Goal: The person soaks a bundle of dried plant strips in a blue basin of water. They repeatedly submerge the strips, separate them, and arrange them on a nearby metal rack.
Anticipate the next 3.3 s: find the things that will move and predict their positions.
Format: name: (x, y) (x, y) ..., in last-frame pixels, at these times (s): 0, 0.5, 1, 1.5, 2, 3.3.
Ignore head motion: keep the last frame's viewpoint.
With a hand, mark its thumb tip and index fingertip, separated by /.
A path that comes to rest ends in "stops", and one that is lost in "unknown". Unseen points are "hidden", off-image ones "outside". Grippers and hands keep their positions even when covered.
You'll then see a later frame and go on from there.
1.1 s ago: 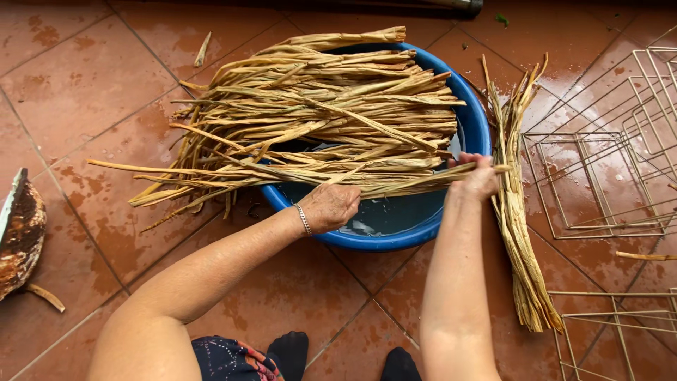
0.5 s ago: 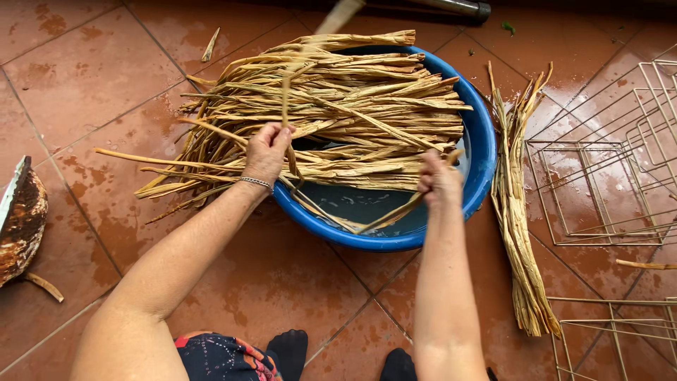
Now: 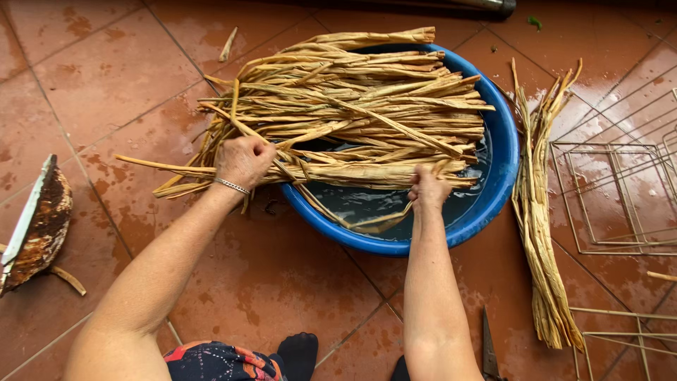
small bunch of dried plant strips: (344, 223) (373, 209) (363, 183) (361, 190) (384, 214) (370, 227)
left hand: (270, 145)/(265, 156) (436, 155)/(432, 150) (438, 177)/(430, 184) (432, 186)/(424, 191) (384, 220)/(371, 222) (380, 219)/(380, 208)
right hand: (416, 166)/(421, 170) (450, 149)/(449, 154) (463, 155)/(447, 161) (475, 156)/(466, 157) (518, 167)/(505, 163) (434, 191)/(433, 200)

